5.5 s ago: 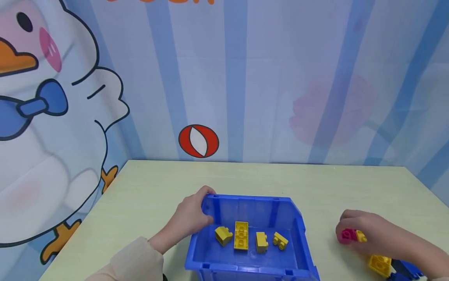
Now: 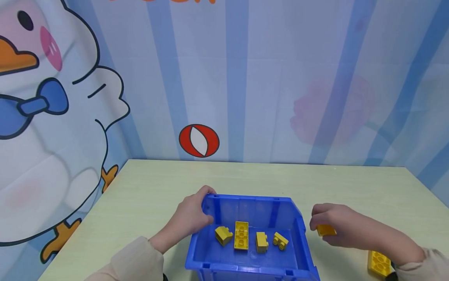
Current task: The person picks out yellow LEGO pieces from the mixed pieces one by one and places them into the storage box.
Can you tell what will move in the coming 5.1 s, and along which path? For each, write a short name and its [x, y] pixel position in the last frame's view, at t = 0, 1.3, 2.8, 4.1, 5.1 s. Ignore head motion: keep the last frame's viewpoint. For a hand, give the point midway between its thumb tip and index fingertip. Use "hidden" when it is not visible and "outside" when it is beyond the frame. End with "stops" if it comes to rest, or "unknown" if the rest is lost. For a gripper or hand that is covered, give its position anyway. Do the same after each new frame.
yellow triangular LEGO piece: [326, 230] [300, 242] [287, 262] hidden [283, 264]
right hand: [308, 230] [284, 242] [267, 261] [266, 268] [291, 244]

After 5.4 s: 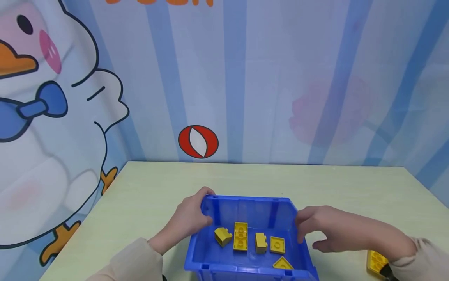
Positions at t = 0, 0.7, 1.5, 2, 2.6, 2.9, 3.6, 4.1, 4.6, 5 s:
right hand: [298, 241] [314, 233] [334, 237] [348, 242] [357, 252] [356, 258] [356, 260] [353, 261] [353, 260] [351, 258]

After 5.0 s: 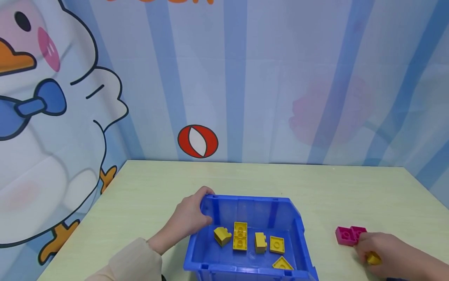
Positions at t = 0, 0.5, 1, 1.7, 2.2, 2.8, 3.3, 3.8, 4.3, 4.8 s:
yellow rectangular LEGO brick: [374, 258] [371, 254] [365, 245] [359, 236] [342, 228] [312, 223] [302, 227] [287, 231] [272, 241] [263, 252]
right hand: [350, 258] [349, 254] [345, 245] [337, 239] [322, 230] [297, 228] [288, 229] [276, 233] [264, 243] [255, 253]

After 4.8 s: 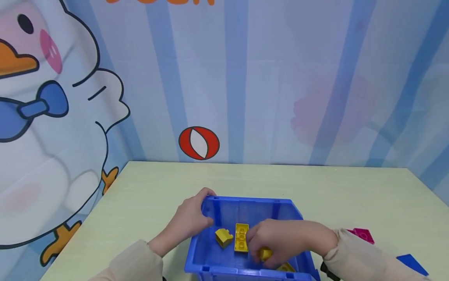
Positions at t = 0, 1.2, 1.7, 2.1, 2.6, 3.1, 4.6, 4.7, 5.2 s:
yellow rectangular LEGO brick: [265, 254] [261, 266] [261, 266] [261, 267] [262, 267] [263, 267] [263, 263] stops
right hand: [257, 255] [250, 266] [248, 266] [249, 268] [250, 267] [250, 267] [260, 261] [260, 262] [271, 254]

